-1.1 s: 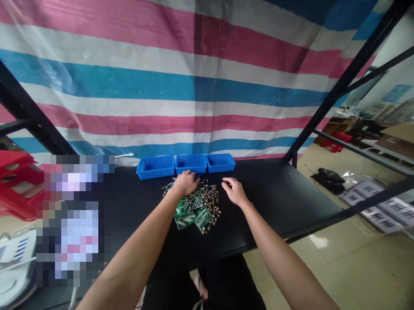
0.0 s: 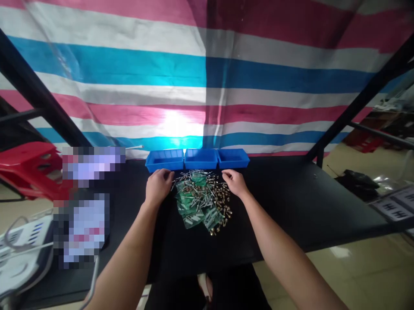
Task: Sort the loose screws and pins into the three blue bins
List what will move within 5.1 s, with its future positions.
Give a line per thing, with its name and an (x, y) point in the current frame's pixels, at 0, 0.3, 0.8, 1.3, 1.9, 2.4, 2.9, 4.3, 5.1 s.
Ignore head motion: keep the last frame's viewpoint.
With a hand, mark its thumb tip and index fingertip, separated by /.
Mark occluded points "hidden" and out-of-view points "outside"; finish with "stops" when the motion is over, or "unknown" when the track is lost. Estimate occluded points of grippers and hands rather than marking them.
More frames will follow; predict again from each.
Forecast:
long silver screw: hidden hidden hidden (173, 180) (175, 176) (175, 176) (174, 177) (206, 181) (220, 168)
left hand: (173, 173)/(171, 175) (168, 183)/(171, 181) (167, 183)/(172, 179) (170, 181)/(173, 181) (172, 177)/(174, 177) unknown
right hand: (223, 175)/(220, 174) (226, 183)/(222, 183) (223, 185)/(220, 186) (224, 179)/(223, 181) (224, 176)/(227, 177) (230, 172)/(230, 170) (227, 177)/(226, 176) (208, 186)/(206, 183) (224, 171)/(224, 175)

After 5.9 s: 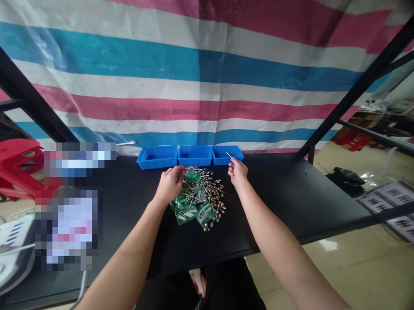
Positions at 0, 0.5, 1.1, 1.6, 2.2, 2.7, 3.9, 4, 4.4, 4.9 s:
long silver screw: hidden hidden (165, 183) (165, 182) (165, 174) (188, 169) (208, 163) (213, 161) (225, 157) (226, 157)
left hand: (184, 172)/(186, 171) (176, 169)/(173, 165) (166, 172)/(164, 173) (164, 176)/(163, 174) (163, 172)/(163, 172) (186, 170)/(184, 172) (179, 165)/(179, 174) (176, 164)/(176, 175) (172, 166)/(170, 168) (166, 162)/(168, 173)
right hand: (231, 157)/(232, 160) (233, 156)/(234, 159) (227, 158)/(227, 161) (228, 158)/(227, 161) (226, 160)/(224, 163) (204, 177)/(200, 173) (213, 168)/(211, 171) (217, 165)/(215, 168) (225, 160)/(225, 162) (226, 159)/(227, 162)

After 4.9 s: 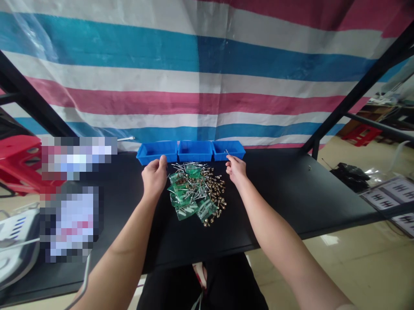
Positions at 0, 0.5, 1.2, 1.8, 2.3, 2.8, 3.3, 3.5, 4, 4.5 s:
left hand: (165, 157)/(167, 169) (166, 158)/(168, 167) (167, 158)/(168, 167) (166, 158)/(168, 167) (168, 162)/(167, 165) (164, 177)/(164, 177) (168, 179)/(164, 181) (168, 179)/(165, 181) (168, 180)/(165, 180) (166, 175)/(166, 177)
right hand: (227, 154)/(228, 157) (226, 156)/(227, 158) (227, 156)/(227, 158) (227, 156)/(228, 159) (227, 158)/(228, 160) (225, 158)/(226, 160) (223, 158)/(224, 160) (223, 159)/(224, 161) (222, 159)/(223, 161) (220, 161)/(219, 163)

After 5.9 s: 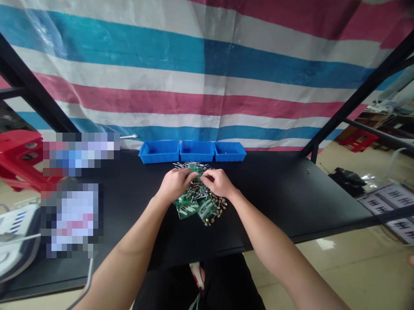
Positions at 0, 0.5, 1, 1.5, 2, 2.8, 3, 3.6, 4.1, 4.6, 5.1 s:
long silver screw: (199, 176) (227, 153) (233, 151) hidden hidden hidden hidden hidden hidden hidden hidden
long silver screw: hidden hidden hidden hidden hidden (209, 171) (210, 170) (214, 163) (218, 168) (237, 151) (235, 152)
left hand: (197, 174)/(188, 183) (180, 161)/(175, 169) (179, 162)/(176, 167) (178, 162)/(175, 166) (174, 170)/(178, 167) (175, 172)/(181, 167) (174, 171)/(178, 167) (175, 171)/(175, 171) (174, 170)/(174, 170) (162, 160)/(161, 159) (160, 180)/(162, 179)
right hand: (201, 179)/(202, 184) (228, 156)/(227, 159) (233, 153)/(232, 156) (234, 154)/(234, 158) (228, 158)/(226, 160) (212, 171)/(211, 175) (214, 169)/(213, 173) (218, 161)/(219, 166) (220, 165)/(222, 168) (238, 155)/(239, 157) (236, 155)/(237, 158)

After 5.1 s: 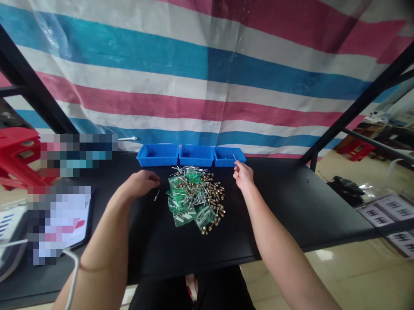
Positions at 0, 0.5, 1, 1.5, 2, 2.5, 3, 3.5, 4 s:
long silver screw: (157, 195) (157, 195) (157, 195) (167, 173) (196, 182) (233, 159) stops
left hand: (157, 184)/(159, 183) (155, 166)/(153, 173) unknown
right hand: (236, 160)/(237, 164) (253, 160)/(238, 163) (236, 157)/(227, 166) (218, 167)/(215, 172) (201, 183)/(198, 183) (233, 162)/(234, 164) stops

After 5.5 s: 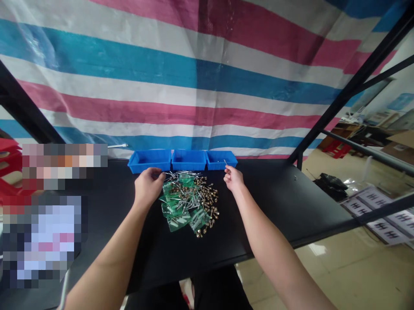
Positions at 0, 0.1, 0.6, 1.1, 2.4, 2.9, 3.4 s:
small brass pin: hidden hidden hidden hidden (209, 178) (203, 160) (197, 157)
right hand: (226, 166)/(228, 168) (226, 166)/(228, 168) (226, 166)/(228, 168) (226, 164)/(228, 167) (210, 181)/(209, 180) (203, 162)/(199, 161) (199, 159)/(195, 158)

